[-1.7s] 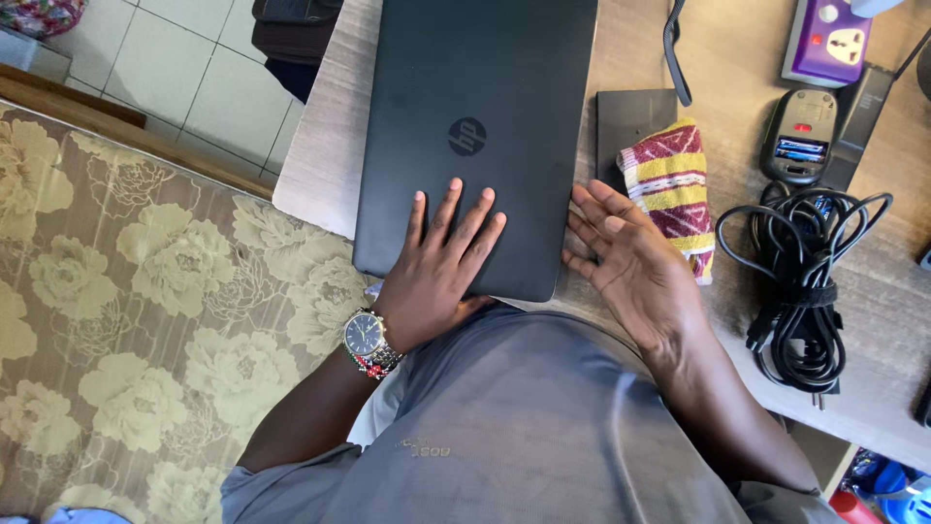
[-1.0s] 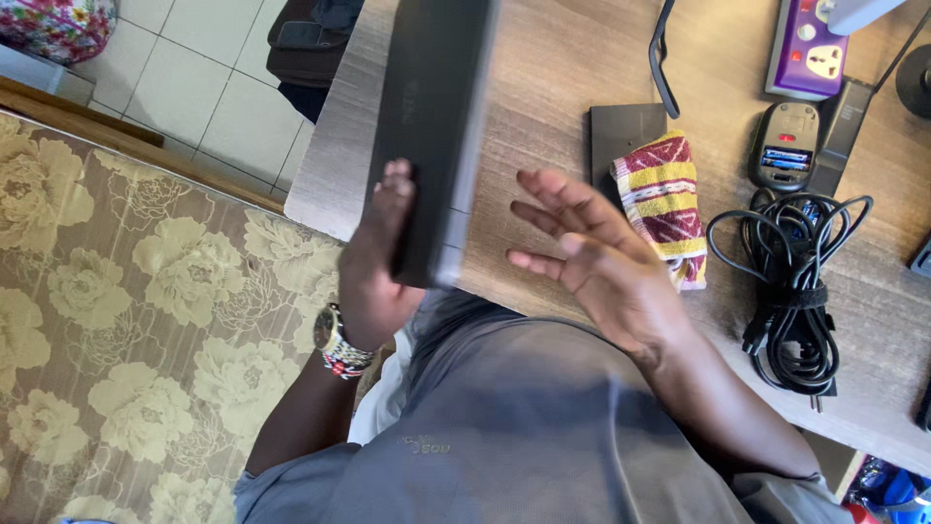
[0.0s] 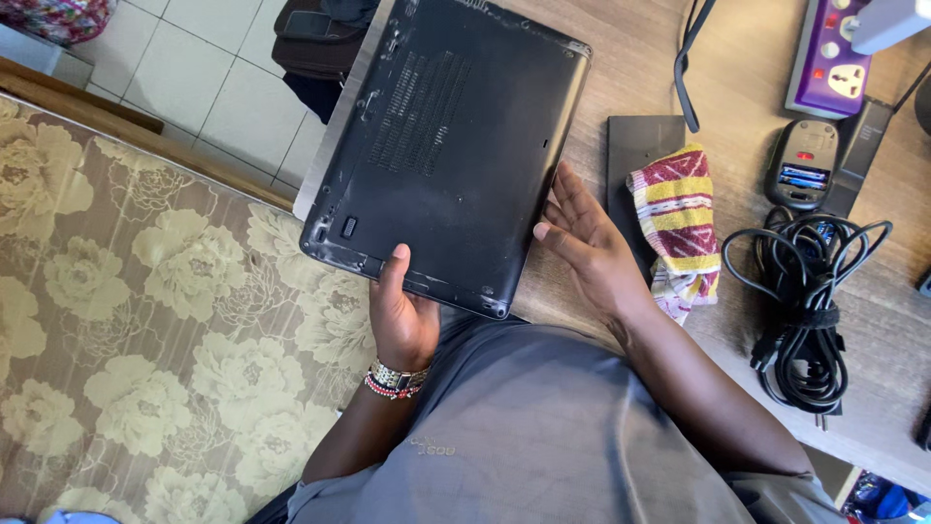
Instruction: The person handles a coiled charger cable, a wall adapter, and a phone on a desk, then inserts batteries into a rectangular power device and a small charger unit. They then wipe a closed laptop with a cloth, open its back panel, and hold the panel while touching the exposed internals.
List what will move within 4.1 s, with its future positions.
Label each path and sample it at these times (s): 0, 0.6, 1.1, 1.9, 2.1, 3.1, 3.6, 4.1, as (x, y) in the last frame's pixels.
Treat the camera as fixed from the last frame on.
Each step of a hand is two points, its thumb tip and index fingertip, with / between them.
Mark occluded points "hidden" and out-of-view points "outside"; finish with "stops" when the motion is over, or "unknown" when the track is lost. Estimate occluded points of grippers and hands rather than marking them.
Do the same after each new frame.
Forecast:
black HP laptop: (448, 148) (487, 152) (511, 139) (502, 143) stops
yellow and maroon striped cloth: (676, 226) (676, 226) (676, 226) (676, 226) (676, 226) (643, 197) (520, 106) (450, 34)
black laptop back panel: (455, 150) (494, 152) (517, 138) (509, 142) stops
left hand: (400, 256)/(403, 227) (463, 265)/(484, 272) (487, 303)/(488, 319) (479, 200)/(447, 134) (480, 202)/(447, 133) (474, 199)/(452, 151) (452, 197)/(455, 158) (456, 203)/(459, 164)
right hand: (544, 233)/(559, 167) (530, 231)/(583, 147) (546, 273)/(503, 219) (553, 302)/(505, 232) (544, 281)/(501, 228) (656, 225)/(633, 196) (522, 163)/(518, 114) (466, 77)/(453, 30)

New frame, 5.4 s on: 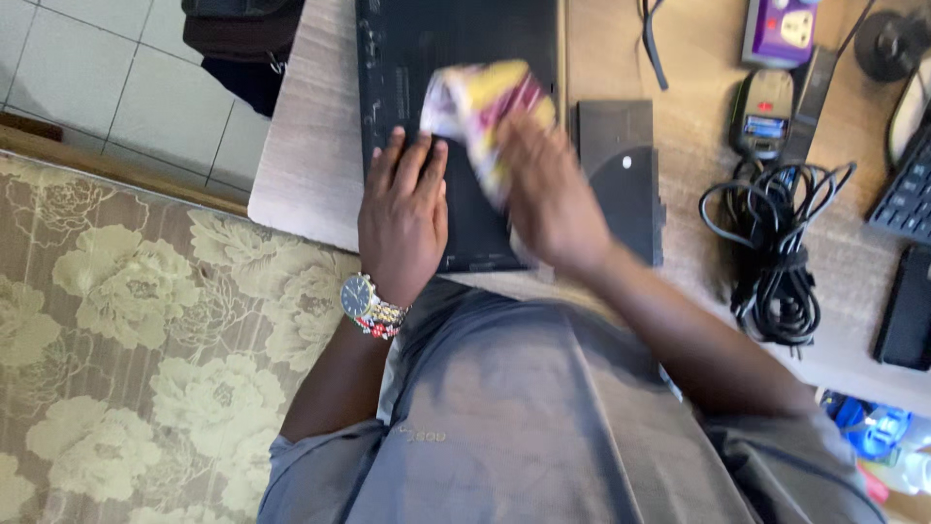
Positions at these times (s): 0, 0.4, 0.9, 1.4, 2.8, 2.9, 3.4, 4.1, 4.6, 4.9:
yellow and maroon striped cloth: (492, 119) (394, 59) (398, 164) (403, 228) (686, 235) stops
left hand: (442, 188)/(440, 148) (443, 192)/(441, 152) (424, 212)/(428, 215) (474, 94)/(432, 51) (384, 137)/(381, 91) (383, 131)/(378, 85) (386, 128)/(378, 79) (395, 129)/(386, 96) (391, 122)/(388, 105) (388, 119)/(390, 91)
right hand: (512, 180)/(509, 128) (453, 109)/(427, 65) (453, 215)/(420, 173) (432, 263)/(394, 231) (438, 280)/(400, 206) (430, 278)/(395, 202) (424, 275)/(402, 199) stops

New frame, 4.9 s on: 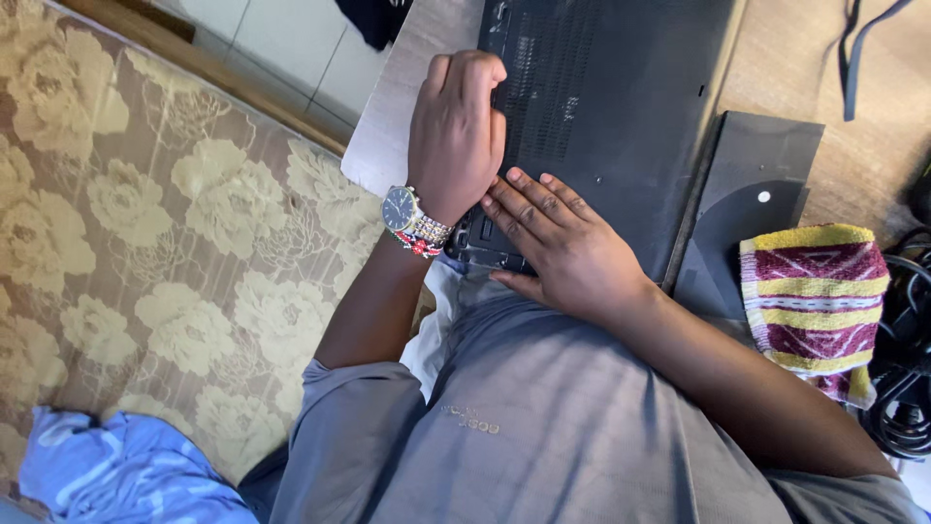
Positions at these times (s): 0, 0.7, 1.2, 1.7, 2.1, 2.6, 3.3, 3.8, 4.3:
black HP laptop: (596, 119) (596, 119) (598, 92) (603, 84) (601, 92) (617, 111) stops
black laptop back panel: (608, 119) (608, 119) (606, 96) (614, 95) (610, 106) (598, 101) (667, 117) outside outside
left hand: (484, 105)/(493, 76) (480, 100)/(494, 79) (478, 91)/(488, 74) (477, 87)/(488, 68) (478, 88)/(492, 56) (493, 81)/(510, 39) (483, 70)/(490, 35) (635, 173)/(648, 118) (737, 303)/(764, 254)
right hand: (491, 278)/(485, 196) (500, 253)/(500, 200) (546, 23)/(525, 4) (524, 42)/(516, 33) outside (699, 83)/outside (781, 128)/(764, 87) outside outside

